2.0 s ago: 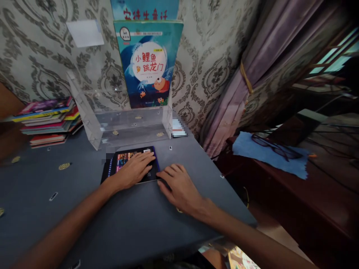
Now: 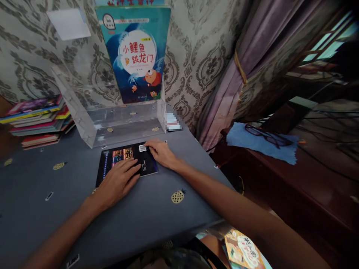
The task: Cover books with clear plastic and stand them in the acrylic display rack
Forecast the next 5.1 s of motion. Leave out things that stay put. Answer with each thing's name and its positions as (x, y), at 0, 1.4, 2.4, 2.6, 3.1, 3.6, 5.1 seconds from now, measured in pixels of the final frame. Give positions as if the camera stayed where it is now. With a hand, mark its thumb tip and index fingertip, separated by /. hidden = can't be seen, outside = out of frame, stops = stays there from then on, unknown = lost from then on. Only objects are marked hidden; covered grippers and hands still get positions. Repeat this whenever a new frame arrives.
left hand: (137, 175)/(141, 165) (124, 161)/(127, 155) (125, 180)/(127, 168) (125, 179)/(126, 170) (128, 179)/(127, 169) (125, 175)/(127, 170) (143, 169)/(145, 166)
right hand: (151, 148)/(142, 147) (152, 173)/(148, 170) (151, 172)/(148, 169) (151, 171)/(148, 169) (152, 170)/(148, 169) (159, 157)/(151, 152) (157, 159)/(149, 155)

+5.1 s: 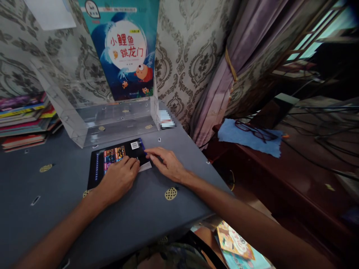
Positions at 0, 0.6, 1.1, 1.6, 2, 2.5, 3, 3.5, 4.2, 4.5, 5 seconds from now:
dark blue military sports book: (119, 161) (118, 164) (129, 164) (126, 166) (126, 166) (126, 166) (123, 168) (123, 167) (123, 168) (125, 164) (125, 161)
left hand: (136, 167)/(139, 164) (113, 154)/(112, 151) (122, 164)/(118, 163) (127, 197)/(133, 179) (125, 195)/(130, 183) (123, 199)/(129, 179) (127, 197)/(130, 187) (125, 197)/(131, 188) (117, 163)/(117, 154) (117, 160)/(117, 153) (117, 152)/(117, 146)
right hand: (150, 156)/(141, 153) (146, 169)/(143, 167) (152, 147)/(147, 146) (144, 158)/(142, 158) (137, 173)/(137, 175) (136, 180)/(134, 178) (138, 174)/(136, 175) (138, 177)/(136, 175) (135, 173)/(131, 169) (134, 165)/(130, 161) (128, 160)/(125, 155)

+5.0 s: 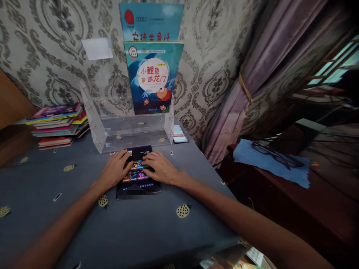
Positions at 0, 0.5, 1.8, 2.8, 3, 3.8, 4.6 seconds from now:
left hand: (132, 161)/(132, 155) (128, 160)/(131, 153) (142, 191)/(159, 191) (127, 168)/(133, 163) (124, 165)/(128, 158) stops
right hand: (142, 169)/(139, 165) (136, 161)/(136, 153) (147, 156)/(144, 149) (143, 195)/(136, 190) (122, 207)/(118, 196) (151, 193)/(146, 185) (152, 194)/(147, 183)

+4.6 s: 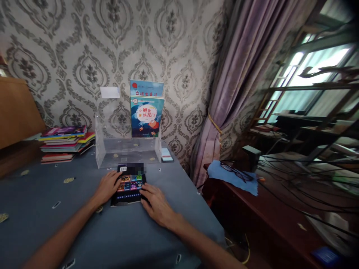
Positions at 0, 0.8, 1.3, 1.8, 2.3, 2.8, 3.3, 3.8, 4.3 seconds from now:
dark blue military sports book: (130, 183) (136, 229) (135, 208) (140, 171) (139, 181) (139, 187) stops
left hand: (119, 179)/(121, 174) (118, 223)/(127, 207) (115, 214)/(125, 197) (125, 161)/(131, 164) (128, 171)/(127, 171) (124, 174)/(125, 170) (125, 176)/(127, 171) (125, 175)/(127, 170) (137, 176)/(142, 172)
right hand: (142, 201)/(138, 192) outside/(148, 253) (161, 204)/(155, 201) (152, 164)/(149, 165) (147, 166)/(147, 172) (149, 173)/(149, 172) (129, 177)/(122, 169) (149, 170)/(142, 165) (149, 168)/(142, 164)

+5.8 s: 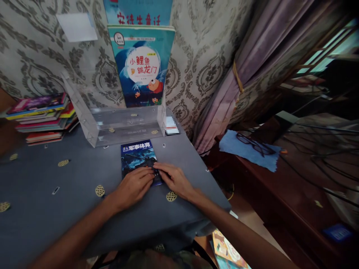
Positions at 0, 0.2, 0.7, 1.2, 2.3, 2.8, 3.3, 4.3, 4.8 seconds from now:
dark blue military sports book: (140, 164) (140, 166) (140, 166) (141, 162) (136, 141) (135, 143) (136, 141) stops
left hand: (151, 180)/(157, 176) (131, 164)/(132, 155) (121, 156)/(119, 148) (125, 142)/(131, 145) (114, 140)/(122, 138) (117, 140)/(122, 137) unknown
right hand: (160, 172)/(151, 167) (157, 172)/(149, 164) (153, 170)/(147, 162) (156, 163)/(154, 149) (154, 147)/(152, 136) (154, 150)/(151, 137) (153, 150)/(151, 136) (154, 149)/(152, 136) (152, 146)/(152, 137)

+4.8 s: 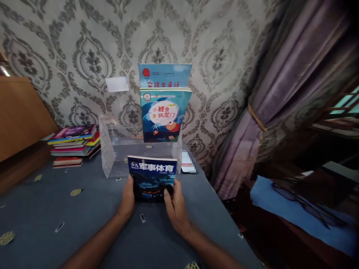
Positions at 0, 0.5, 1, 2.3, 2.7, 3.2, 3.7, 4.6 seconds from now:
dark blue military sports book: (152, 180) (151, 180) (144, 180) (159, 144) (163, 132) (162, 130) (164, 130) (161, 137)
right hand: (166, 188)/(166, 177) (168, 187)/(164, 178) (168, 188)/(163, 178) (183, 148)/(177, 139) (184, 137)/(178, 134) (184, 134)/(178, 130) (184, 134)/(177, 131) (181, 140)/(176, 136)

